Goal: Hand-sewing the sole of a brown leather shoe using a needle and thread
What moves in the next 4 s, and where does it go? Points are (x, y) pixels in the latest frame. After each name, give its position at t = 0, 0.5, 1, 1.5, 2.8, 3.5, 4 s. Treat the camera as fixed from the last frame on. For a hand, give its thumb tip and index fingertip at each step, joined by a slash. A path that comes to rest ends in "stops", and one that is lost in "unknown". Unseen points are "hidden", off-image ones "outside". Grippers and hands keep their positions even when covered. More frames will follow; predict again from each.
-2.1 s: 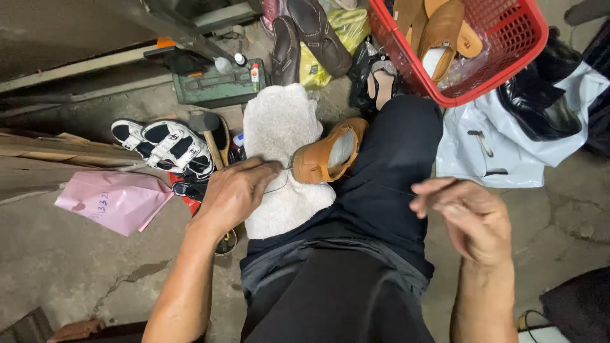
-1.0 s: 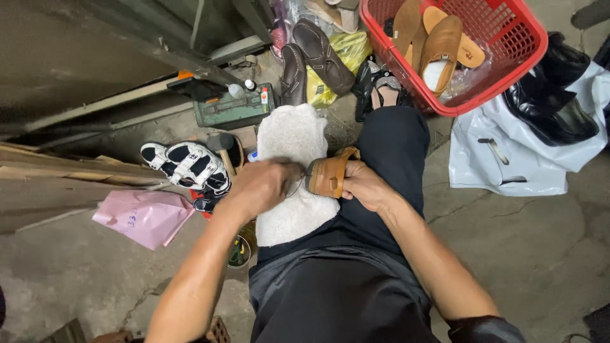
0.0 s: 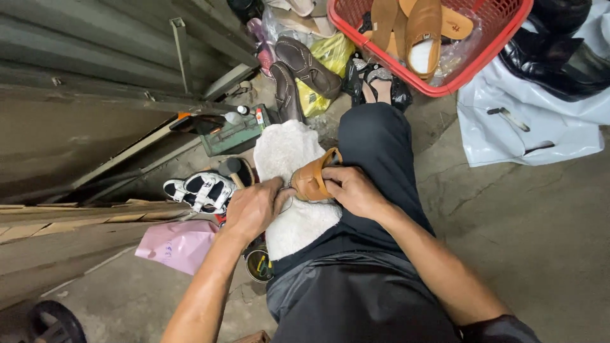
tan leather shoe: (315, 177) (323, 177) (335, 176) (333, 174) (334, 174) (334, 174) (337, 169)
sewing awl needle: (284, 189) (241, 213) (267, 199) (308, 184) (289, 240) (303, 190) (306, 188)
dark sewing thread: (284, 199) (282, 198) (295, 204) (313, 192) (311, 206) (313, 195) hidden
left hand: (292, 192)/(279, 196) (271, 219)/(242, 225) (286, 197)/(279, 201) (308, 185)/(306, 187) (317, 239)/(318, 239) (306, 197)/(285, 159) (309, 198)/(299, 152)
right hand: (327, 183)/(318, 176) (344, 176)/(334, 172) (404, 167)/(409, 147) (321, 198)/(327, 160) (416, 138)/(424, 150) (372, 182)/(369, 169) (355, 188)/(351, 181)

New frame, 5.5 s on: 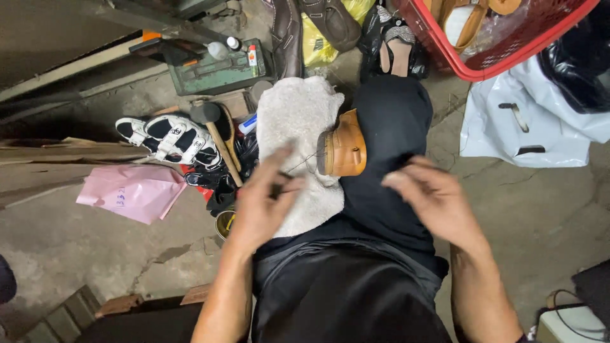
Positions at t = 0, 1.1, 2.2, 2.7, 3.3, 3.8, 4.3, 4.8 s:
tan leather shoe: (343, 147) (343, 147) (335, 146) (334, 147) (331, 153) (324, 148) (330, 146) (321, 151)
sewing awl needle: (279, 186) (335, 196) (307, 188) (309, 180) (314, 165) (314, 157) (299, 161) (282, 166)
dark sewing thread: (303, 162) (268, 193) (304, 164) (305, 176) (304, 189) (304, 189) (295, 191) (285, 194)
left hand: (306, 181)/(296, 148) (360, 186)/(366, 178) (305, 199)/(315, 183) (299, 197)/(314, 183) (299, 193)/(312, 187) (300, 186)/(312, 166) (308, 174)/(320, 161) (264, 176)/(279, 167)
right hand: (392, 176)/(385, 183) (467, 133)/(465, 145) (335, 174)/(332, 158) (330, 179)/(328, 167) (320, 174)/(320, 160) (322, 173)/(319, 162) (328, 169)/(323, 165) (475, 167)/(490, 167)

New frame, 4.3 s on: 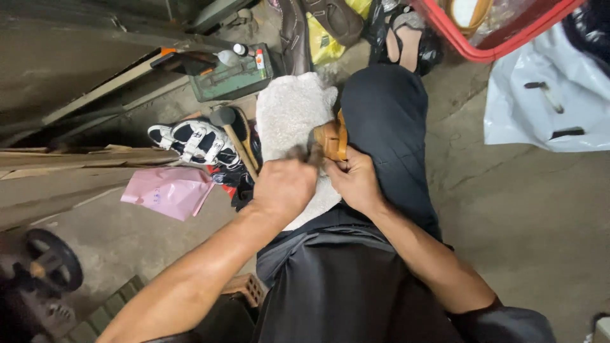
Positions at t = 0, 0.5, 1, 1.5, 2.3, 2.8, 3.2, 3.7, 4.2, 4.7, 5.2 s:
tan leather shoe: (331, 140) (321, 146) (321, 146) (321, 146) (322, 149) (330, 144) (325, 149) (324, 154) (339, 156) (337, 154) (322, 152)
sewing awl needle: (294, 156) (277, 161) (265, 168) (270, 167) (283, 153) (289, 149) (251, 167) (207, 188) (266, 176) (326, 184) (249, 237)
dark sewing thread: (296, 185) (287, 188) (275, 199) (265, 212) (292, 185) (293, 178) (288, 174) (282, 170) (301, 186) (297, 192) (291, 199)
left hand: (302, 167)/(316, 155) (260, 171)/(275, 162) (253, 179)/(266, 173) (260, 178)/(272, 174) (265, 175)/(272, 177) (279, 160)/(295, 153) (291, 176)/(294, 170) (233, 193)/(202, 205) (287, 176)/(282, 175) (338, 185)/(340, 180) (267, 220)/(246, 248)
right hand: (327, 162)/(322, 159) (476, 152)/(496, 152) (362, 186)/(358, 183) (448, 215)/(432, 221) (322, 153)/(316, 150) (336, 143)/(328, 148) (342, 154)/(332, 153) (349, 159)/(336, 151) (406, 159)/(419, 129) (334, 189)/(333, 141) (307, 167)/(304, 130)

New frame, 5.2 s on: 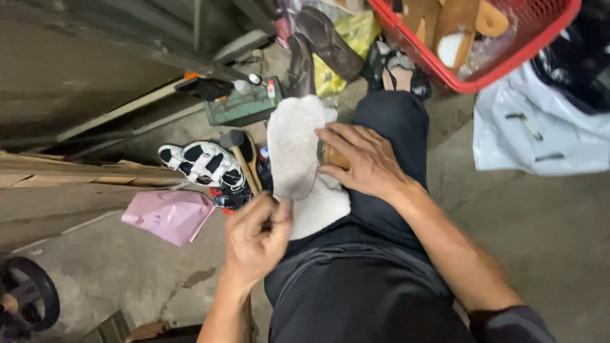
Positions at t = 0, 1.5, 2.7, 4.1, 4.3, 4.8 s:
tan leather shoe: (333, 155) (349, 150) stops
sewing awl needle: (270, 221) (317, 174) (320, 166) (334, 173) (339, 177) (279, 180)
dark sewing thread: (309, 189) (330, 181) (331, 167) (284, 180) (283, 187) (305, 178)
left hand: (288, 204)/(266, 232) (330, 174)/(329, 173) (327, 170)/(326, 169) (328, 184)/(333, 182) (341, 177)/(350, 175) (287, 175)/(295, 170)
right hand: (320, 167)/(318, 131) (353, 170)/(369, 149) (429, 137)/(415, 156) (506, 130)/(502, 146) (485, 141)/(480, 153) (378, 173)/(387, 150)

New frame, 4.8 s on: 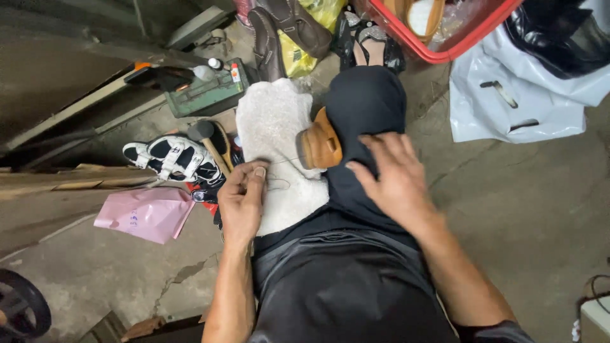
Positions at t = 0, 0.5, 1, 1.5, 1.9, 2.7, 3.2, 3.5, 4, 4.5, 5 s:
tan leather shoe: (319, 143) (305, 151) (307, 142) (309, 137) (309, 140) (303, 147) (301, 161) (301, 161) (301, 161) (301, 161) (293, 157)
sewing awl needle: (250, 178) (219, 200) (268, 171) (275, 156) (277, 155) (292, 144) (243, 166) (235, 182) (216, 205) (231, 193) (236, 158)
dark sewing thread: (281, 171) (256, 182) (284, 169) (291, 176) (291, 176) (291, 176) (260, 190) (245, 211) (223, 250) (213, 266) (261, 190)
left hand: (258, 173)/(266, 166) (220, 201)/(208, 180) (264, 190)/(272, 170) (260, 179)/(272, 166) (261, 186)/(272, 178) (283, 164)/(295, 157) (223, 172)/(239, 165) (220, 189)/(232, 185) (204, 213)/(213, 206) (206, 201)/(224, 192) (215, 167)/(228, 179)
right hand: (353, 162)/(360, 138) (306, 172)/(315, 159) (300, 161)/(301, 149) (301, 154)/(298, 143) (301, 161)/(301, 148) (300, 161)/(297, 152) (441, 139)/(437, 152) (344, 172)/(341, 158) (364, 247)/(357, 249) (411, 265)/(397, 258) (292, 165)/(287, 174)

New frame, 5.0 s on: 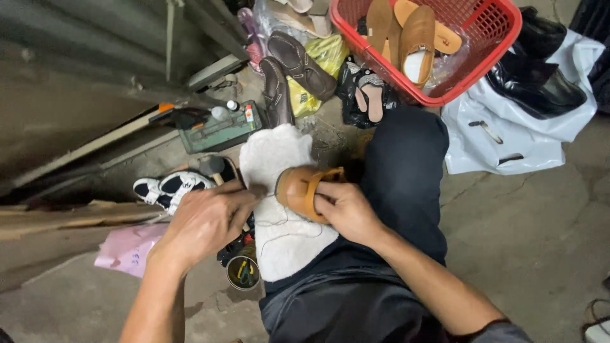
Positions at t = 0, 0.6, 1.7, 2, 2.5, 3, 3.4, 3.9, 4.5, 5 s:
tan leather shoe: (308, 191) (315, 187) (329, 176) (345, 183) (345, 183) (345, 183) (326, 182) (348, 184) (337, 194) (324, 195)
sewing awl needle: (266, 194) (282, 176) (192, 177) (266, 201) (257, 212) (324, 198) (282, 263) (289, 220) (265, 227) (204, 276)
dark sewing thread: (286, 224) (292, 208) (280, 196) (293, 214) (301, 219) (334, 226) (315, 217) (307, 212) (300, 212) (288, 205)
left hand: (247, 204)/(257, 214) (253, 187)/(257, 208) (233, 184)/(186, 194) (295, 215)/(258, 208) (283, 207)/(281, 205) (337, 194)/(337, 195) (304, 237)/(290, 265) (306, 218)/(297, 209) (283, 213)/(278, 186) (255, 228)/(236, 190)
right hand: (315, 200)/(310, 209) (306, 187)/(300, 183) (342, 177)/(327, 173) (397, 175)/(385, 177) (386, 183)/(393, 154) (345, 201)/(351, 156) (308, 196)/(301, 163) (331, 192)/(328, 149) (313, 202)/(312, 157) (300, 202)/(304, 155)

